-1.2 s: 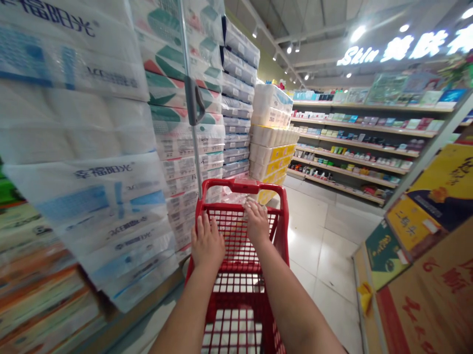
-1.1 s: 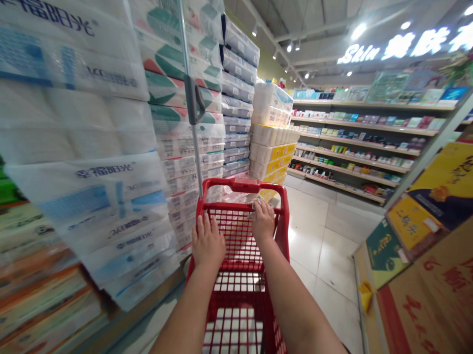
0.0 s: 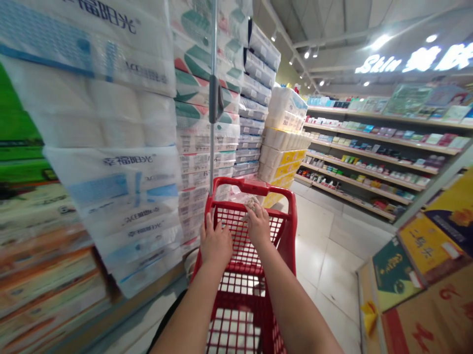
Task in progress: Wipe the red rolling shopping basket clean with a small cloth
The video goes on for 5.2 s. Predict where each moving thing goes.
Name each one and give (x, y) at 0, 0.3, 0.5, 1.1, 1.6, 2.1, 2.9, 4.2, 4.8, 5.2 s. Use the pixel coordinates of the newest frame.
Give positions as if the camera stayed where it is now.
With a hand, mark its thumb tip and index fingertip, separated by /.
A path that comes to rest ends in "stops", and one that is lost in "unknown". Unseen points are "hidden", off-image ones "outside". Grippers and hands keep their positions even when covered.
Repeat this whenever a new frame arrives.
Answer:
small grey-white cloth: (251, 206) (240, 205) (236, 200) (225, 201) (251, 207) (269, 209) (268, 209) (258, 208) (222, 204) (254, 202)
left hand: (231, 233)/(229, 227) (230, 235)/(229, 230) (227, 236)/(229, 229) (226, 235)/(229, 227) (231, 233)/(231, 231) (231, 235)/(230, 232) (232, 235)/(230, 231) (223, 216)/(209, 201) (222, 223)/(217, 209) (226, 224)/(220, 209)
right hand: (255, 217)/(249, 206) (245, 218)/(236, 209) (237, 213)/(234, 195) (228, 207)/(221, 197) (257, 210)/(251, 204) (269, 213)/(266, 203) (269, 212)/(268, 203) (262, 211)/(259, 204) (227, 207)/(221, 201) (255, 207)/(252, 202)

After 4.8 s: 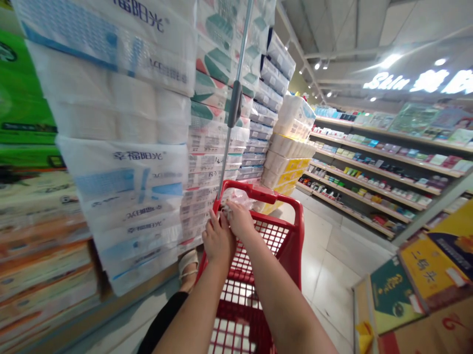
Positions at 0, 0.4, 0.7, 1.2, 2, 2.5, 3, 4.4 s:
small grey-white cloth: (226, 208) (258, 209) (253, 212) (269, 216) (265, 215) (253, 212) (255, 211) (268, 218)
left hand: (225, 228)/(222, 213) (229, 229)/(224, 213) (228, 230)/(224, 215) (226, 230)/(223, 219) stops
right hand: (232, 211)/(225, 204) (260, 214)/(257, 209) (257, 220)/(254, 209) (269, 222)/(267, 214) (266, 223)/(262, 213) (256, 224)/(252, 213) (257, 224)/(252, 213) (269, 223)/(267, 215)

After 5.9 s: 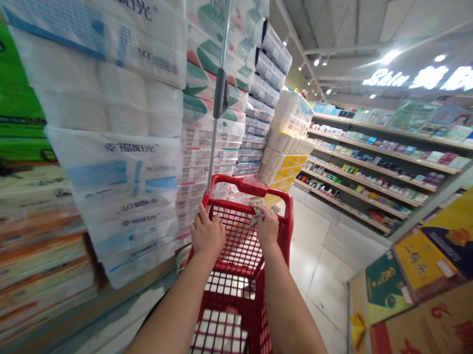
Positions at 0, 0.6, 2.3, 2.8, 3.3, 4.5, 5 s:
small grey-white cloth: (257, 209) (250, 203) (221, 220) (222, 218) (220, 216) (217, 200) (218, 197)
left hand: (220, 224)/(217, 216) (220, 224)/(216, 216) (222, 217)/(222, 212) (222, 217)/(222, 212) (222, 216)/(221, 210) (223, 221)/(229, 203) (226, 217)/(228, 199)

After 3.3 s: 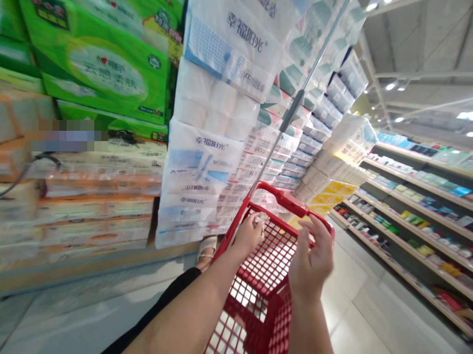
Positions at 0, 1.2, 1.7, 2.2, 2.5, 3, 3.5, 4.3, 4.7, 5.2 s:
small grey-white cloth: (259, 219) (258, 203) (260, 200) (262, 203) (260, 199) (263, 204) (267, 207) stops
left hand: (261, 220)/(260, 214) (258, 225)/(267, 210) (262, 223)/(268, 206) (259, 221)/(268, 206) (260, 214)/(265, 206) (260, 221)/(271, 209) (263, 224)/(273, 211) (268, 227)/(274, 214) stops

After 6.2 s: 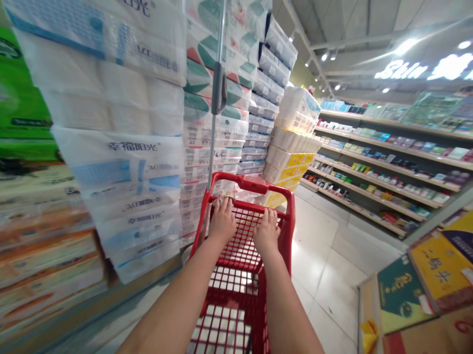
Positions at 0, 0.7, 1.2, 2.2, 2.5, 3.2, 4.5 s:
small grey-white cloth: (223, 201) (226, 199) (218, 199) (239, 203) (249, 210) (279, 211) (274, 209)
left hand: (234, 215)/(235, 201) (236, 217)/(236, 200) (233, 216)/(229, 197) (248, 223)/(252, 206) (249, 215)/(251, 203) (232, 218)/(232, 200) (231, 218)/(231, 201)
right hand: (259, 227)/(267, 209) (259, 227)/(267, 209) (259, 227)/(266, 209) (259, 226)/(266, 209) (246, 220)/(251, 206) (273, 219)/(271, 208) (268, 219)/(262, 205)

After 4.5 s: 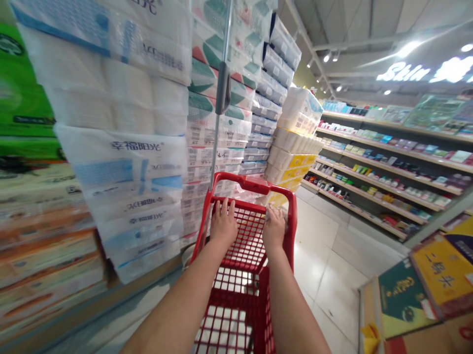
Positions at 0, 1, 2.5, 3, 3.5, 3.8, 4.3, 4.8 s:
small grey-white cloth: (276, 210) (273, 207) (258, 220) (265, 222) (265, 222) (266, 221) (258, 219) (261, 219)
right hand: (270, 220)/(264, 206) (267, 226)/(263, 207) (265, 219)/(265, 205) (272, 219)/(270, 206) (275, 220)/(270, 206) (279, 218)/(278, 209) (258, 219)/(261, 203) (265, 220)/(266, 203)

